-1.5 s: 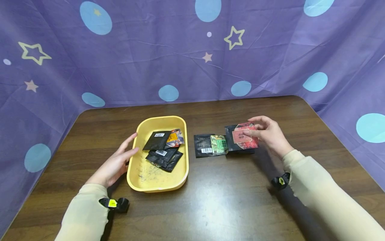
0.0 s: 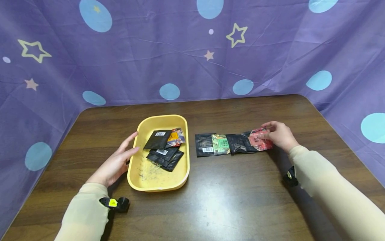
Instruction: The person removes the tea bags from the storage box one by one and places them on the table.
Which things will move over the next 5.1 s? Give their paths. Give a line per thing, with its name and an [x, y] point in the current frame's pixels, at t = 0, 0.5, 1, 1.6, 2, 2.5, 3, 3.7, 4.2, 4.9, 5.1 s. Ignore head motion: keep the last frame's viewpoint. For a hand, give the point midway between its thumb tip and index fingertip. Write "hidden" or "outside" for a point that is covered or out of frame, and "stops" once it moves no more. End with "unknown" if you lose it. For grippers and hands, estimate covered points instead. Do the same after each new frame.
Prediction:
right hand: [256, 131] [256, 133] [256, 134] [249, 127] [236, 124] [220, 128] [199, 134] [180, 144] [170, 148] [161, 145] [159, 145]

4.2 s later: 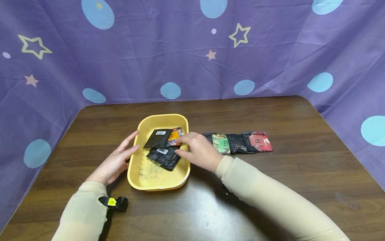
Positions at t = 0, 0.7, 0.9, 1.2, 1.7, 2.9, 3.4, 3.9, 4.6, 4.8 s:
black tea bag with beige floral print: [158, 139] [158, 139] [158, 139] [155, 138] [155, 139] [154, 140] [168, 129] [189, 128] [213, 135] [218, 136]
right hand: [170, 147] [161, 144] [160, 144] [154, 147] [156, 147] [159, 140] [174, 129] [194, 125] [218, 131] [222, 132]

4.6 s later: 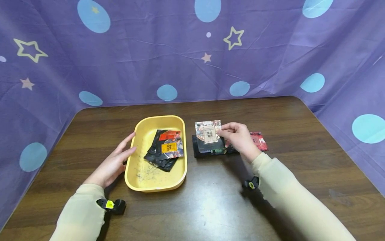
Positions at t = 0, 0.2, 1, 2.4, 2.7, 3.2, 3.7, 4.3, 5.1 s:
black tea bag with beige floral print: [209, 136] [215, 136] [240, 136] [263, 140] stops
right hand: [214, 131] [218, 132] [244, 131] [266, 138] [266, 139] [266, 137] [264, 129] [246, 126] [222, 126]

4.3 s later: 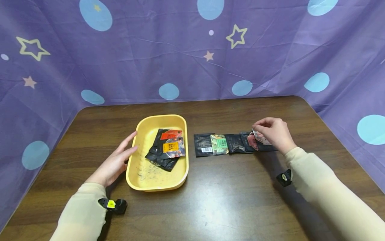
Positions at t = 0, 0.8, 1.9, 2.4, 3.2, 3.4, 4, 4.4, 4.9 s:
right hand: [249, 126] [225, 126] [189, 143] [173, 154] [170, 156] [168, 154] stops

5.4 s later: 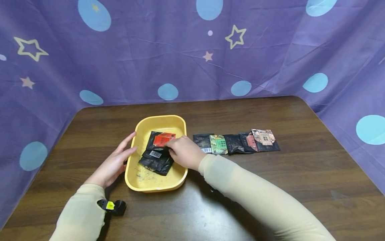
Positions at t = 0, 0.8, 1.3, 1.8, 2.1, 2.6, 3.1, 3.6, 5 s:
black tea bag with yellow-orange label: [161, 147] [174, 139] [190, 145] [208, 156] [211, 164] [211, 166] [211, 167] [210, 166] [218, 158]
right hand: [162, 149] [176, 135] [191, 137] [207, 146] [208, 154] [207, 157] [207, 158] [208, 157] [186, 144]

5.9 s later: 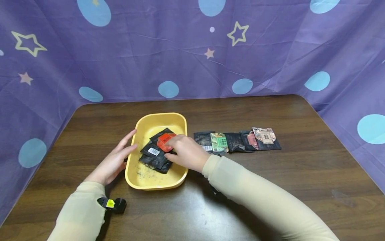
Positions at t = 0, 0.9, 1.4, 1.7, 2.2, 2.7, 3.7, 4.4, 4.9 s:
black tea bag with bright red-orange label: [164, 140] [164, 140] [163, 138] [163, 139] [163, 138] [162, 141] [157, 135] [169, 133] [184, 138]
right hand: [160, 152] [157, 153] [154, 152] [155, 152] [162, 151] [164, 148] [159, 135] [171, 125] [187, 128]

